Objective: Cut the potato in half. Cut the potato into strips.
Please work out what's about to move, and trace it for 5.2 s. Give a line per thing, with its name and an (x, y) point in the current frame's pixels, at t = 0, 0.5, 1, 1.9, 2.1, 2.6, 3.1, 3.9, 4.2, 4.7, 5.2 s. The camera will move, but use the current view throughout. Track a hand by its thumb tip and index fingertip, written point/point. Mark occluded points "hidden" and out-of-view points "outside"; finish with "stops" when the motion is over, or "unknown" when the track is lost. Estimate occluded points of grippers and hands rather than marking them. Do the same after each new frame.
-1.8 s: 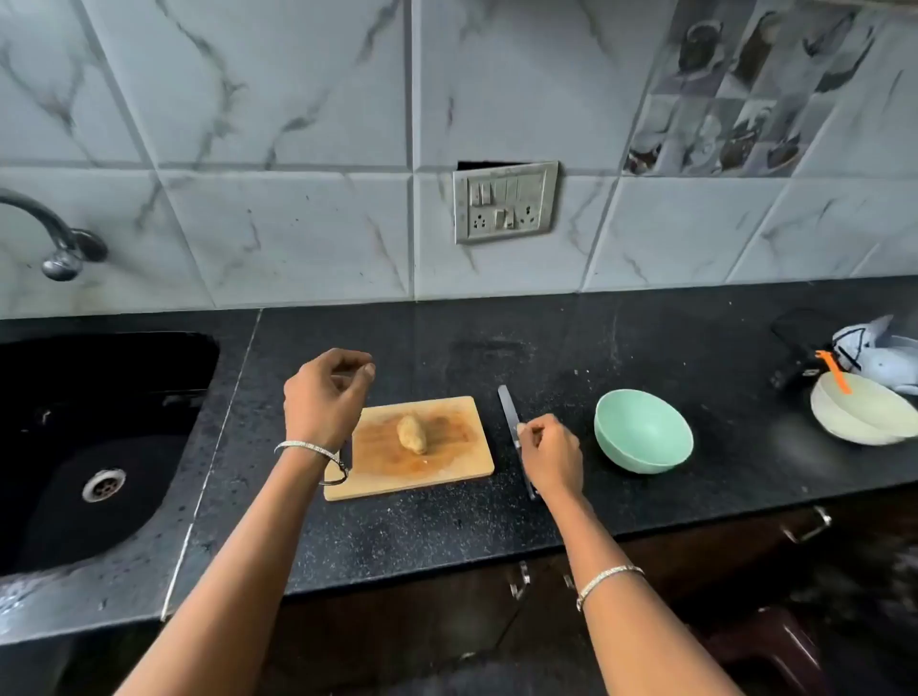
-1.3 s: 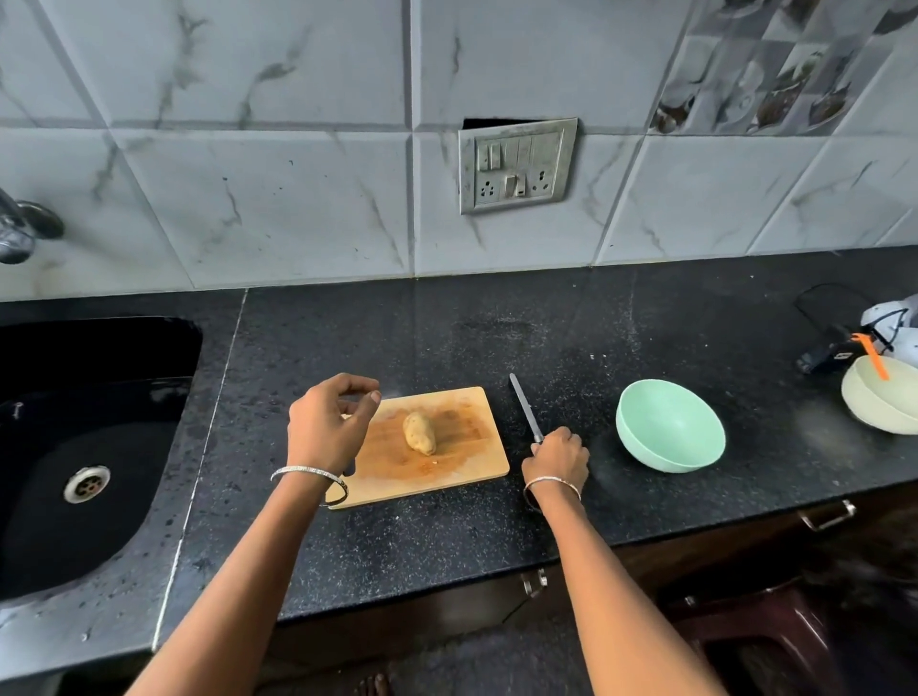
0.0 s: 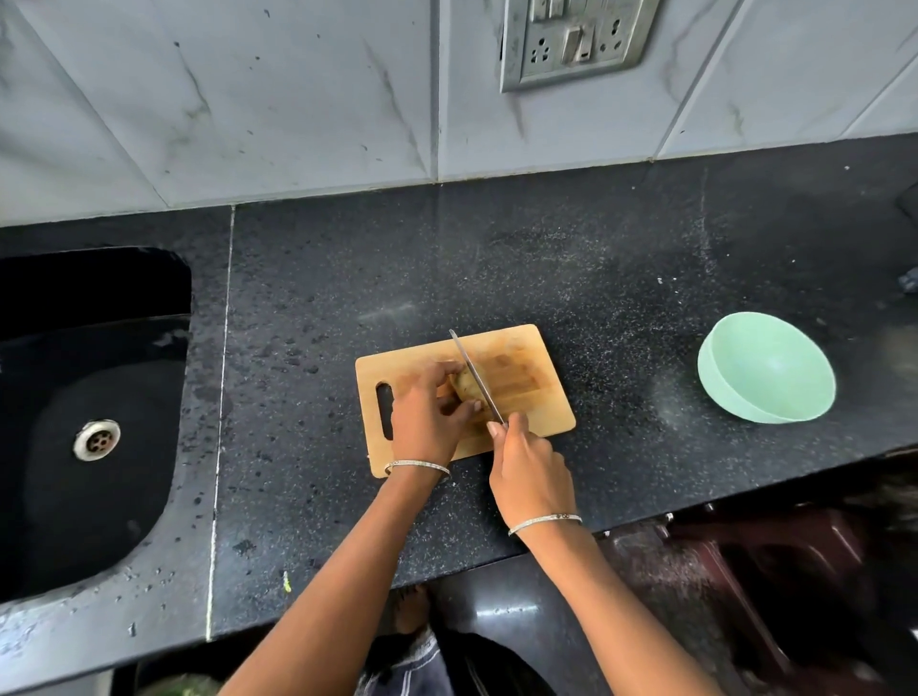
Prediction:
kitchen knife: (486, 397) (477, 375) (480, 385) (474, 391) (490, 418) (516, 445) (507, 338) (524, 337) (508, 348) (490, 403) (479, 388)
potato half: hidden hidden hidden hidden hidden (504, 377) (498, 368) (515, 363) (522, 368) stops
left hand: (480, 403)/(463, 368) (474, 403)/(466, 372) (474, 405)/(463, 369) (474, 402)/(465, 369) (473, 405)/(461, 373) (477, 408)/(456, 365) (482, 409)/(459, 365) (470, 400)/(467, 373) (475, 415)/(463, 371) (470, 416)/(469, 379) (460, 412)/(465, 379)
right hand: (491, 423)/(507, 431) (482, 398)/(495, 408) (484, 410)/(494, 415) (477, 405)/(492, 411) (492, 437)/(505, 438) (533, 467)/(546, 489) (472, 369)/(508, 371) (507, 366)/(539, 367) (520, 375)/(518, 401) (503, 422)/(512, 444) (487, 410)/(495, 421)

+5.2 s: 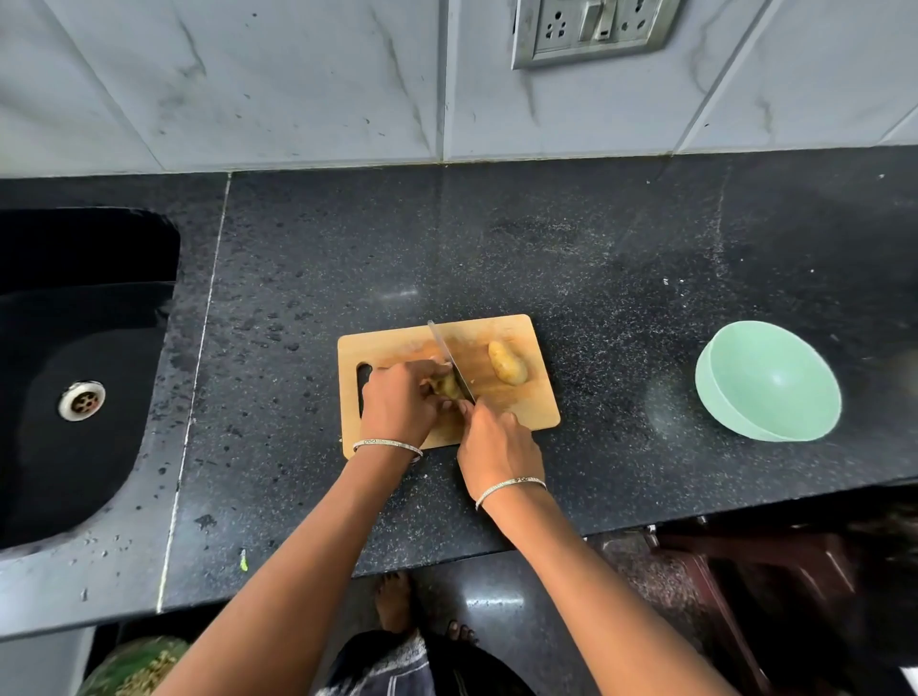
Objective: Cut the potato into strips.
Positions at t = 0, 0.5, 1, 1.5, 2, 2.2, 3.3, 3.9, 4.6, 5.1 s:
kitchen knife: (460, 379) (466, 394) (475, 418) (496, 414) (474, 403) (470, 401) (476, 427) (457, 399) (464, 426) (462, 420)
right hand: (466, 403)/(475, 414) (469, 414)/(480, 425) (475, 429)/(488, 439) (510, 425)/(521, 447) (481, 418)/(494, 437) (478, 418)/(493, 438) (483, 444)/(499, 458) (458, 418)/(475, 430) (462, 447)/(479, 460) (463, 440)/(483, 452)

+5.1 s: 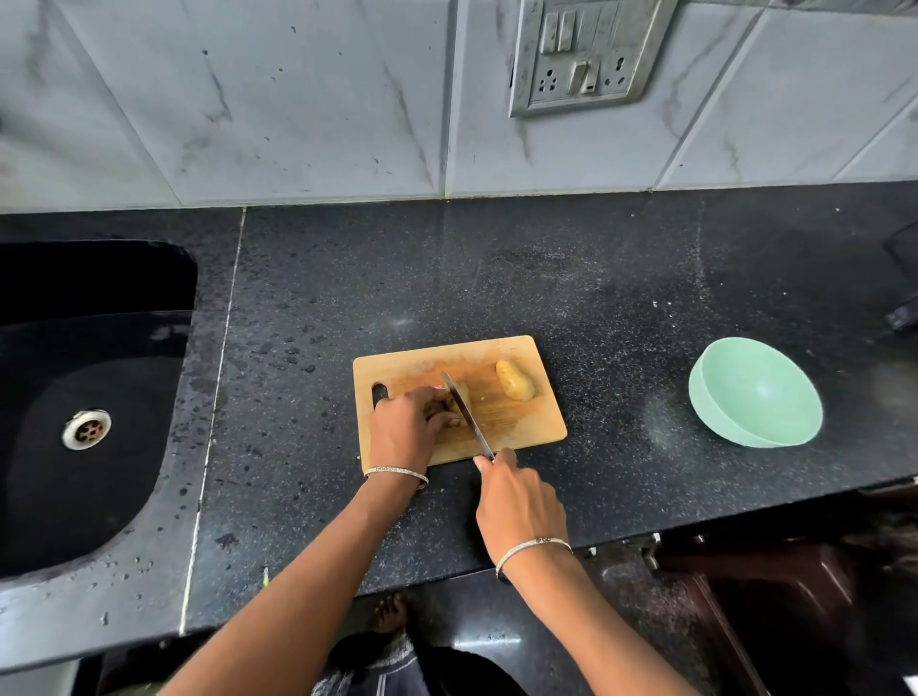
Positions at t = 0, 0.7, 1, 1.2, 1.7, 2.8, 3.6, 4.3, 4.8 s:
kitchen knife: (478, 433) (461, 410) (463, 419) (475, 441) (510, 395) (478, 425) (466, 421) (459, 418) (519, 469)
potato: (456, 400) (457, 398) (458, 400) (459, 402) (457, 404) (439, 405) stops
left hand: (455, 411)/(449, 391) (444, 408)/(447, 388) (450, 410)/(446, 390) (452, 412)/(446, 392) (428, 407)/(473, 381) (447, 426)/(449, 384) (453, 418)/(445, 391) (453, 418)/(443, 396) (452, 428)/(444, 395)
right hand: (481, 451)/(498, 464) (465, 429)/(480, 436) (473, 445)/(484, 451) (478, 463)/(494, 475) (513, 415)/(522, 437) (487, 442)/(486, 468) (474, 439)/(478, 464) (464, 441)/(473, 460) (534, 476)/(550, 513)

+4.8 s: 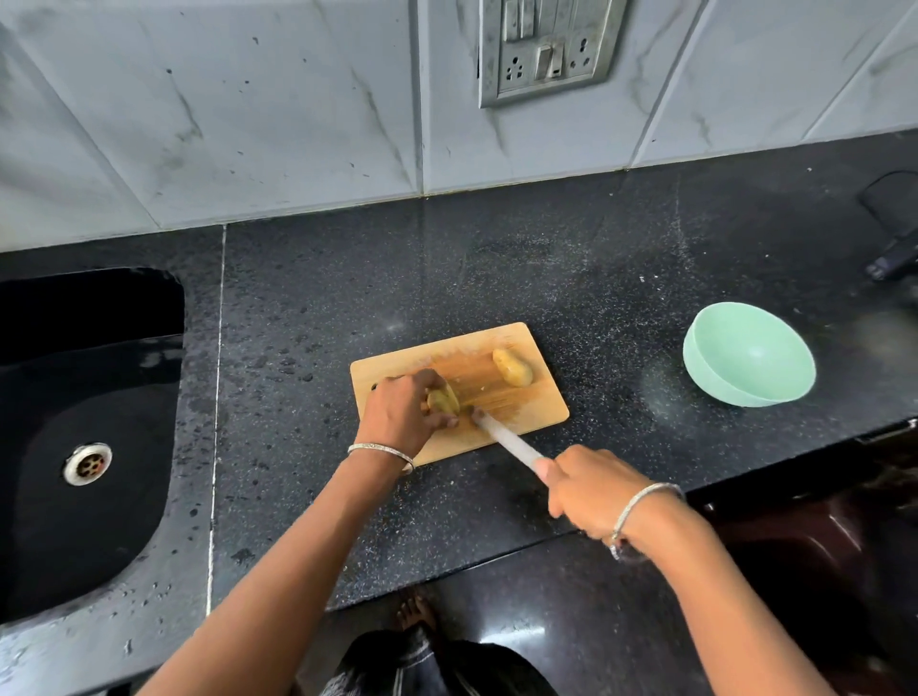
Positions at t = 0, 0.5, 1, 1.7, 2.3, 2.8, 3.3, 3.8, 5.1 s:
kitchen knife: (525, 452) (513, 421) (488, 408) (496, 402) (501, 403) (488, 403) (497, 419) (518, 437) (478, 398)
potato: (443, 400) (444, 404) (460, 385) (464, 389) (464, 392) (461, 393) (470, 397) (474, 397) (457, 399)
left hand: (455, 421)/(443, 389) (435, 406)/(458, 390) (471, 390)/(454, 368) (468, 393)/(463, 370) (468, 392)/(462, 373) (468, 391)/(461, 375) (462, 393)/(495, 372) (463, 397)/(487, 389) (463, 399)/(455, 383)
right hand: (540, 457)/(560, 492) (531, 440)/(528, 467) (498, 423)/(504, 446) (510, 416)/(512, 445) (519, 415)/(525, 448) (503, 420)/(510, 442) (509, 436)/(514, 444) (535, 454)/(543, 475) (490, 423)/(494, 429)

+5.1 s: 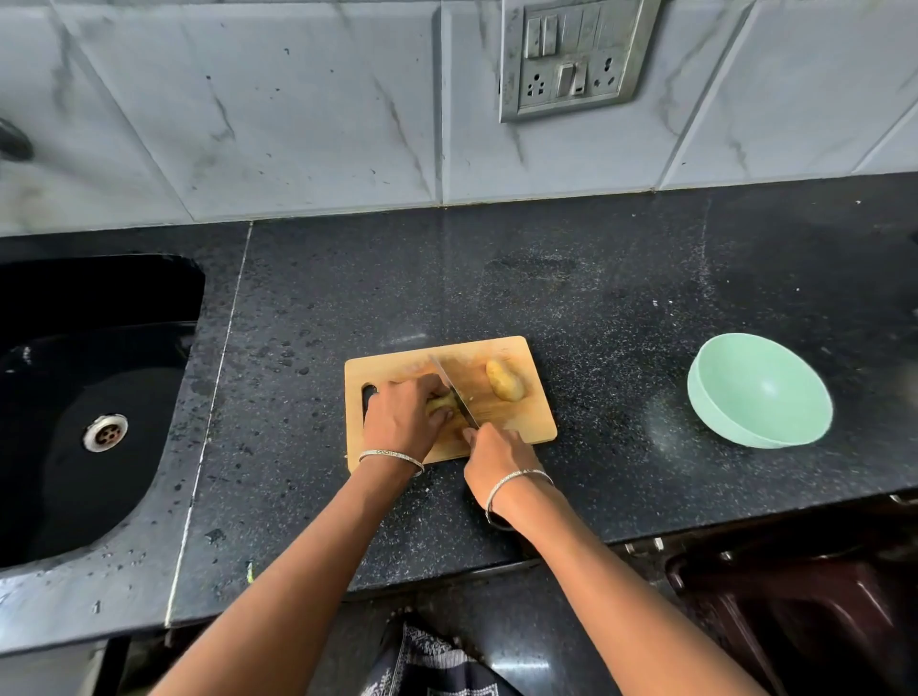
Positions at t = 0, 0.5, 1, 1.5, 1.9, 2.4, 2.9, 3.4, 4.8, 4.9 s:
kitchen knife: (463, 408) (472, 430) (476, 434) (534, 453) (498, 425) (484, 430) (470, 430) (467, 425) (473, 441) (484, 453)
left hand: (449, 407)/(444, 390) (449, 411)/(460, 385) (441, 411)/(468, 409) (444, 422)/(467, 399) (472, 417)/(446, 376) (465, 409)/(450, 382) (446, 416)/(441, 392) (445, 412)/(440, 398) (441, 416)/(464, 410) (442, 414)/(465, 409)
right hand: (472, 434)/(477, 440) (477, 443)/(487, 456) (479, 453)/(487, 460) (561, 465)/(572, 512) (511, 442)/(519, 461) (493, 450)/(500, 475) (479, 448)/(487, 475) (475, 442)/(488, 456) (478, 458)/(490, 470) (496, 475)/(505, 487)

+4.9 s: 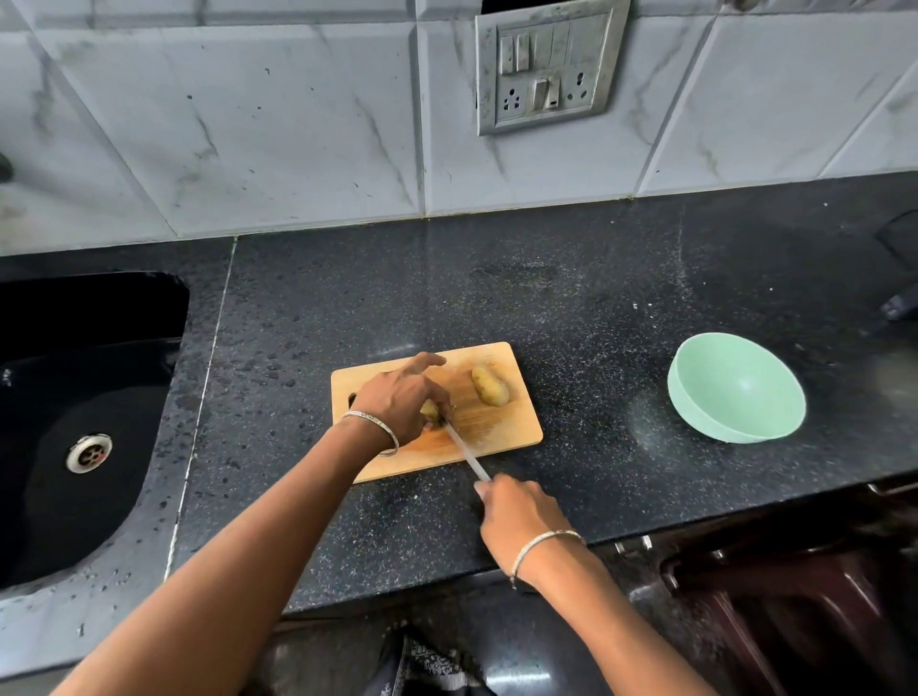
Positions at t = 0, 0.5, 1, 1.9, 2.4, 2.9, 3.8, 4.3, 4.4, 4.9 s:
kitchen knife: (470, 458) (460, 435) (441, 422) (453, 448) (443, 439) (431, 430) (438, 432) (429, 431) (426, 428) (443, 450)
left hand: (429, 420)/(451, 415) (427, 424)/(417, 392) (424, 427)/(419, 412) (429, 428)/(411, 400) (421, 425)/(414, 418) (417, 423)/(414, 414) (417, 426)/(407, 413) stops
right hand: (483, 478)/(492, 490) (473, 449)/(484, 474) (449, 441)/(457, 453) (464, 468)/(480, 480) (452, 458)/(468, 471) (439, 454)/(452, 460) (448, 456)/(465, 469) (436, 452)/(450, 461) (433, 448)/(445, 455) (451, 468)/(468, 482)

